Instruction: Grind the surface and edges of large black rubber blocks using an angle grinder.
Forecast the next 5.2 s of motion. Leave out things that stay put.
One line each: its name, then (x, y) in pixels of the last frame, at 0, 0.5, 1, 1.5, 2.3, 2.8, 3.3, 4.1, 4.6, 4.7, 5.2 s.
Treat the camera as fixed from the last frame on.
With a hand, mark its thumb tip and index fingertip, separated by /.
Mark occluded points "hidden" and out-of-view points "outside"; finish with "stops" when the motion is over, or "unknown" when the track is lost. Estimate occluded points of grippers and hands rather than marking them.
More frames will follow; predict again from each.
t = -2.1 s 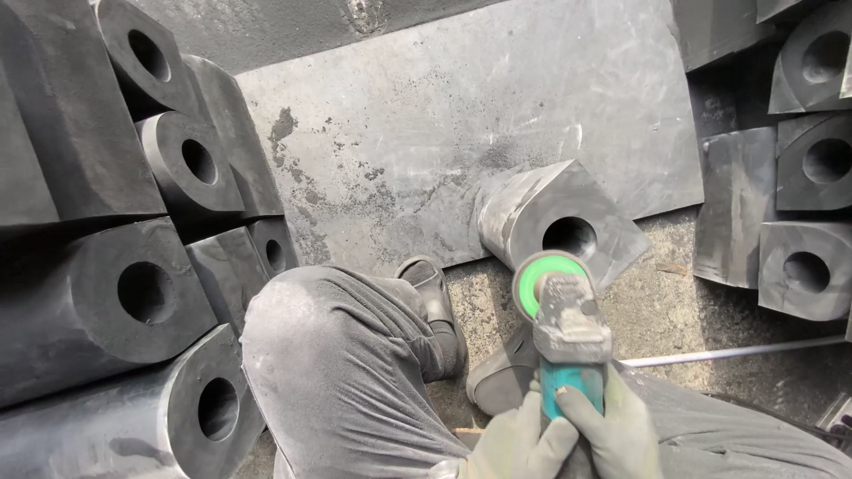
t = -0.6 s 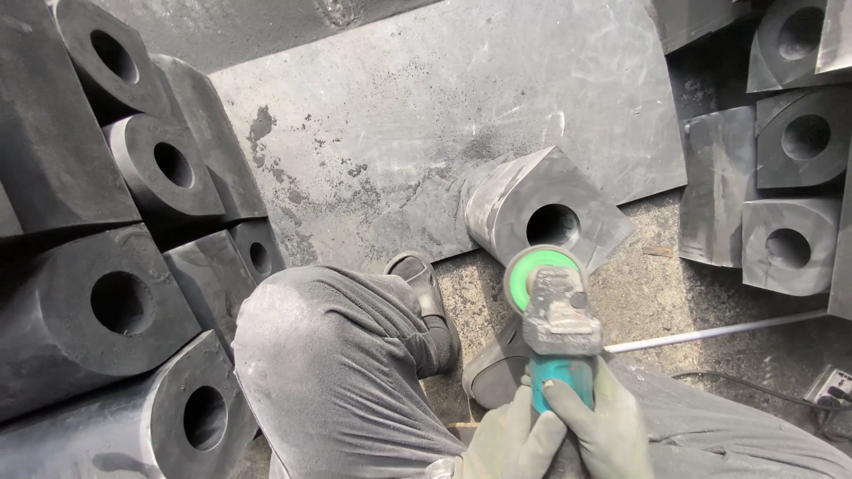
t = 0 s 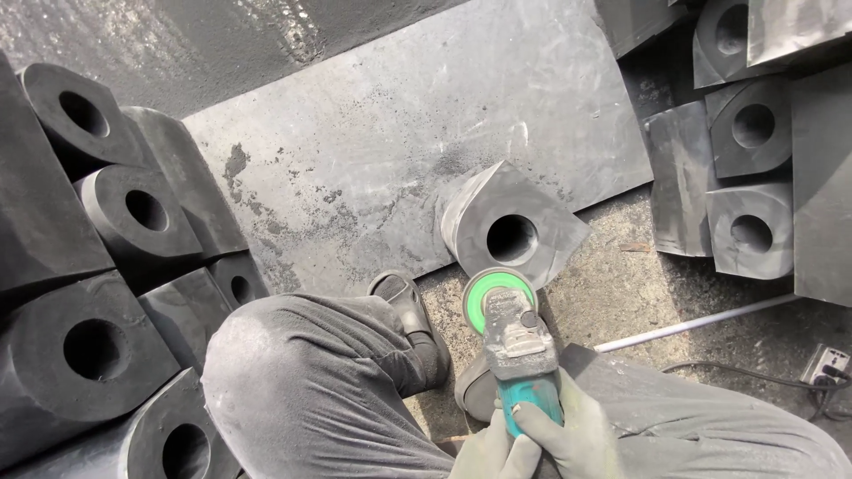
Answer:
teal angle grinder with green disc: (522, 369) (537, 359) (532, 360) (527, 371) (529, 362) (507, 373) (479, 374) (575, 328) (546, 324) (545, 329) (708, 360)
left hand: (525, 437)/(524, 394) (529, 425)/(524, 381) (514, 427)/(512, 390) (525, 448)/(522, 428) (509, 434)/(509, 397) (505, 433)/(508, 402) (476, 436)/(471, 416) (576, 389)/(559, 372) (545, 413)/(540, 389) (545, 395)/(541, 371) (489, 230)/(445, 197)
right hand: (520, 404)/(522, 365) (533, 393)/(528, 369) (527, 395)/(521, 362) (524, 404)/(523, 370) (523, 398)/(522, 372) (508, 406)/(508, 359) (492, 411)/(488, 370) (573, 352)/(562, 334) (548, 353)/(542, 321) (547, 357)/(538, 334) (704, 383)/(668, 353)

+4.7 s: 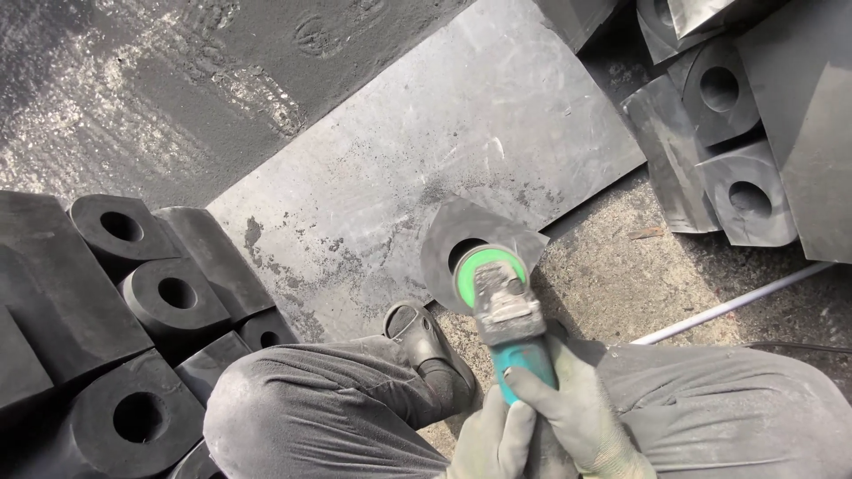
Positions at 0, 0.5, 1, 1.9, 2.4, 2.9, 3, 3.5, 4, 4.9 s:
teal angle grinder with green disc: (515, 341) (683, 350) (610, 366) (590, 360) (562, 351) (567, 352) (548, 355) (559, 359) (571, 360) (544, 349)
black rubber block with bore hole: (477, 250) (473, 251) (484, 231) (495, 240) stops
left hand: (521, 407)/(522, 382) (456, 251)/(412, 228) (480, 200)/(508, 173) (499, 297)/(452, 287) (573, 465)/(575, 436) (585, 450)/(571, 412) (577, 462)/(571, 428) (585, 460)/(575, 432) (585, 458)/(576, 437) (566, 452)/(556, 419)
right hand: (513, 369)/(512, 346) (676, 375)/(647, 347) (597, 393)/(586, 358) (586, 375)/(571, 362) (547, 372)/(548, 356) (547, 375)/(552, 355) (528, 379)/(547, 355) (533, 382)/(547, 366) (550, 382)/(562, 368) (522, 374)/(536, 364)

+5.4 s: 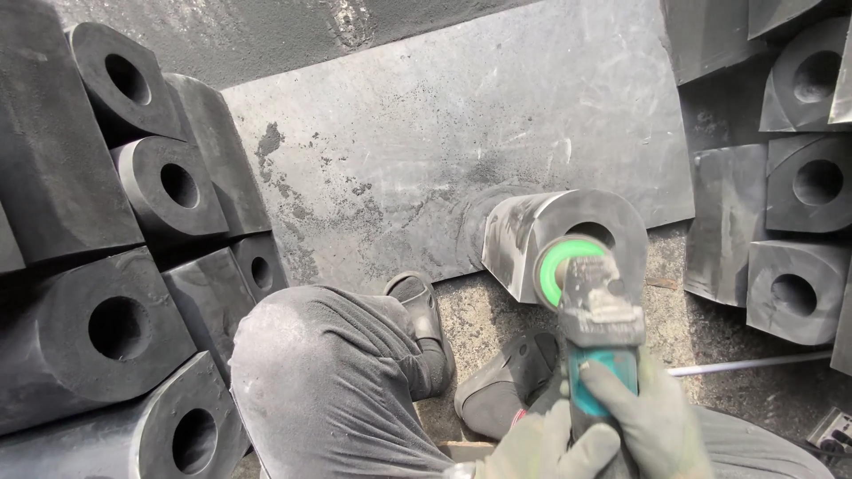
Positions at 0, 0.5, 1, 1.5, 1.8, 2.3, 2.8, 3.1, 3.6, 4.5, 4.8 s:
teal angle grinder with green disc: (602, 345) (698, 334) (755, 378) (700, 377) (628, 362) (560, 361) (590, 346) (569, 350) (607, 326) (575, 340) (559, 350)
black rubber block with bore hole: (566, 245) (566, 245) (562, 249) (542, 263) (544, 281) stops
left hand: (586, 458)/(595, 437) (621, 392)/(588, 357) (623, 339)/(591, 293) (556, 362)/(579, 313) (616, 453)/(591, 429) (563, 433)/(560, 400) (570, 425)/(565, 397) (574, 427)/(564, 397) (584, 420)/(586, 387) (577, 425)/(575, 396) (559, 426)/(557, 407)
right hand: (587, 361)/(584, 355) (710, 350)/(670, 326) (755, 394)/(710, 370) (688, 390)/(672, 366) (615, 381)/(614, 360) (558, 378)/(566, 341) (578, 358)/(592, 345) (562, 365)/(579, 340) (600, 346)/(596, 338) (569, 359)/(576, 336) (562, 370)/(567, 339)

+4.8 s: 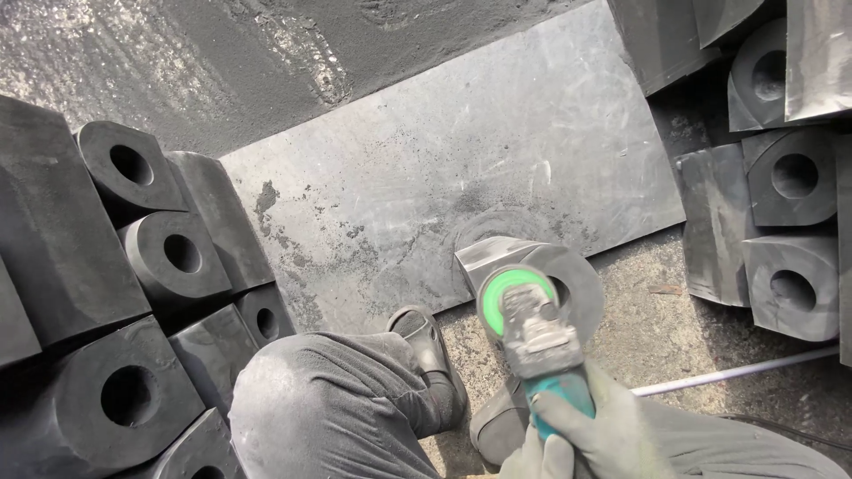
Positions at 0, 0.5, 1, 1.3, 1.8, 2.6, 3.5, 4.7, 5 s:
teal angle grinder with green disc: (547, 369) (570, 371) (594, 359) (542, 367) (583, 346) (580, 346) (546, 371) (586, 349) (565, 357)
left hand: (560, 444)/(555, 426) (575, 447)/(558, 416) (582, 434)/(567, 400) (564, 449)/(560, 435) (578, 443)/(574, 414) (565, 434)/(556, 414) (557, 437)/(556, 444) (584, 452)/(572, 424) (562, 439)/(544, 407)
right hand: (542, 393)/(550, 359) (554, 394)/(576, 374) (586, 382)/(584, 365) (533, 396)/(547, 359) (576, 368)/(572, 359) (568, 358)/(571, 359) (534, 397)/(546, 359) (579, 372)/(582, 362) (550, 383)/(567, 362)

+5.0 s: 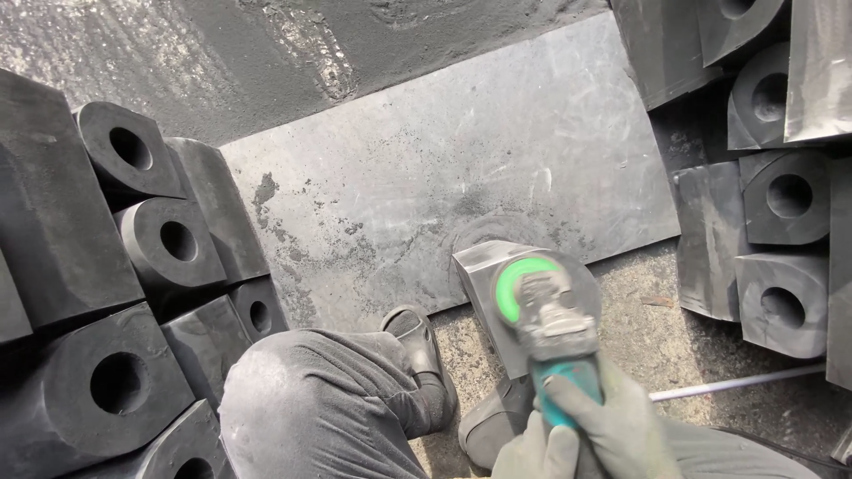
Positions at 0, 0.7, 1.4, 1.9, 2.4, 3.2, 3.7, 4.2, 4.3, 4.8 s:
teal angle grinder with green disc: (562, 354) (542, 371) (557, 349) (533, 371) (569, 367) (576, 370) (584, 349) (562, 367) (579, 353) (601, 340)
left hand: (554, 435)/(537, 403) (558, 439)/(542, 425) (572, 440)/(567, 424) (560, 429)/(544, 424) (562, 437)/(549, 437) (579, 452)/(572, 443) (586, 448)/(580, 418) (577, 446)/(567, 414) (579, 429)/(563, 407) (592, 429)/(590, 399)
right hand: (550, 377)/(565, 358) (534, 398)/(544, 365) (544, 378)/(556, 356) (529, 391)/(541, 352) (556, 388)/(570, 364) (563, 397)/(576, 372) (568, 374)/(581, 364) (556, 388)/(568, 370) (573, 380)/(579, 360) (590, 358)/(603, 348)

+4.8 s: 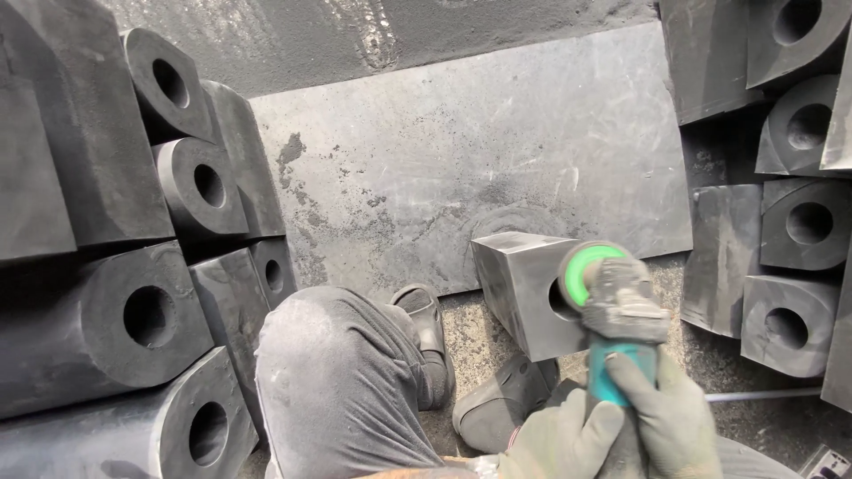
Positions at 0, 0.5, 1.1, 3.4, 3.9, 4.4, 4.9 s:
teal angle grinder with green disc: (622, 342) (638, 344) (731, 390) (666, 409) (560, 343) (534, 331) (556, 330)
black rubber block with bore hole: (550, 290) (550, 290) (550, 290) (557, 232) (590, 209) stops
left hand: (604, 427)/(601, 399) (614, 430)/(604, 402) (643, 460)/(620, 455) (508, 186)/(492, 186) (529, 186)/(494, 162) stops
right hand: (612, 357)/(621, 351) (624, 359)/(630, 354) (746, 406)/(707, 385) (630, 459)/(650, 428) (535, 363)/(554, 345) (510, 346)/(530, 333) (531, 350)/(551, 338)

